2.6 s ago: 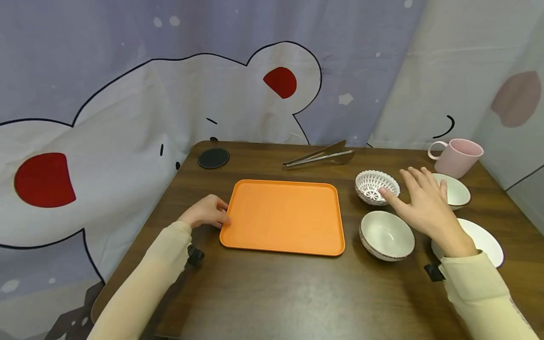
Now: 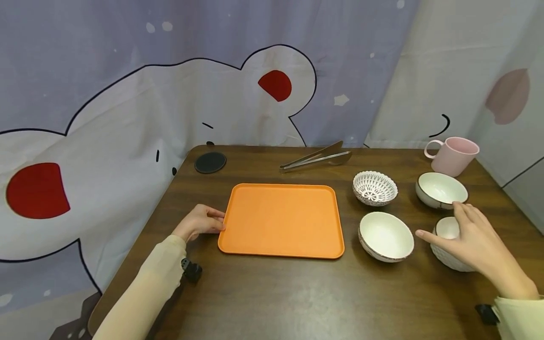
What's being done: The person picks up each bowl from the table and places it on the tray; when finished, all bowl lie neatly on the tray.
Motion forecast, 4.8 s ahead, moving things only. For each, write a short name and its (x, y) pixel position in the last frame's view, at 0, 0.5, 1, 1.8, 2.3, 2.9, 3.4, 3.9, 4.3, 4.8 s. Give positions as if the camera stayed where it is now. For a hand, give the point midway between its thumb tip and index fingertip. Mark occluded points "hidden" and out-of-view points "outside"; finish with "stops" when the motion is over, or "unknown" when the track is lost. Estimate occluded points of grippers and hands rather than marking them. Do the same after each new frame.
white textured bowl with thin black rim: (462, 246) (462, 246) (462, 246) (462, 246) (462, 246) (458, 244) (457, 244) (458, 237) (463, 232) (458, 227)
right hand: (433, 216) (444, 221) (456, 227) (462, 234) (455, 239) (455, 241) (453, 240) (456, 234) (460, 228) (454, 222)

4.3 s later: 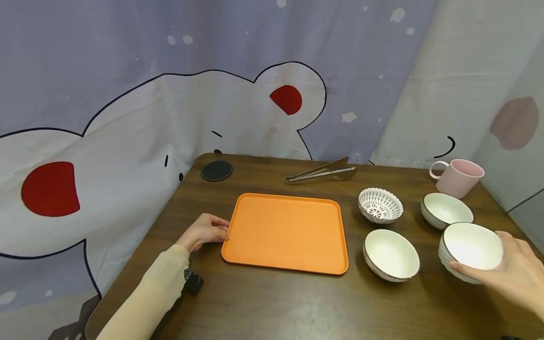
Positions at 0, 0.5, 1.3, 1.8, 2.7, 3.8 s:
white textured bowl with thin black rim: (471, 252) (466, 247) (447, 236) (432, 230) (413, 225) (372, 220)
right hand: (467, 248) (460, 241) (441, 231) (426, 228) (409, 223) (367, 216)

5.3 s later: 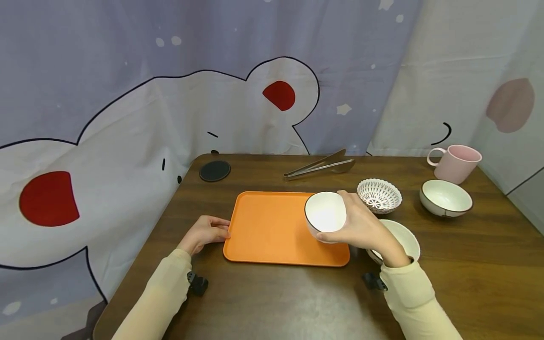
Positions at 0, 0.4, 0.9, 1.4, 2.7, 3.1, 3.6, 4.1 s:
white textured bowl with thin black rim: (326, 216) (314, 220) (297, 222) (285, 221) (266, 204) (261, 199) stops
right hand: (324, 213) (311, 215) (295, 219) (282, 217) (263, 200) (258, 194) stops

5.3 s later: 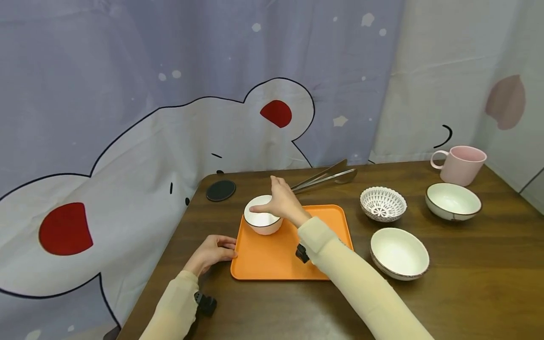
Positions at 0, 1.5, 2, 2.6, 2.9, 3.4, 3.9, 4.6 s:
right hand: (259, 191) (279, 185) (294, 183) (308, 183) (310, 183) (321, 184) (328, 182) (343, 177)

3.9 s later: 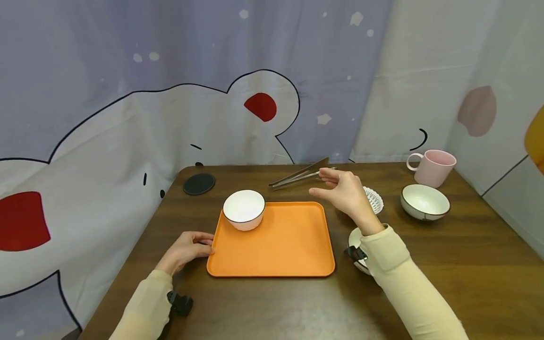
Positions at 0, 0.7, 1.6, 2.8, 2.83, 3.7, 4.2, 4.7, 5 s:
right hand: (311, 179) (325, 175) (350, 173) (389, 172) (390, 173) (415, 184) (414, 195) (418, 201) (419, 202)

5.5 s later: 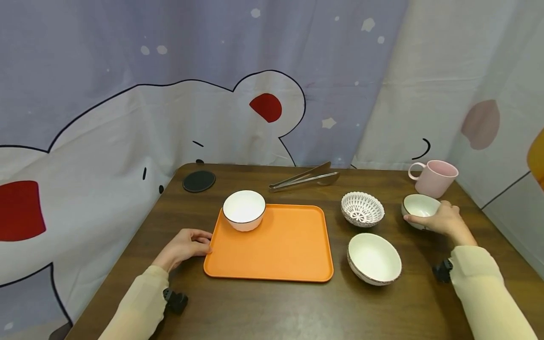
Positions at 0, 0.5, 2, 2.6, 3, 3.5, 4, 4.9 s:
pale green bowl with brown rim: (423, 212) (426, 213) (418, 196) (406, 197) (400, 198) (389, 200) (378, 204) (350, 207)
right hand: (419, 210) (421, 211) (411, 195) (402, 194) (396, 196) (387, 196) (372, 204) (348, 203)

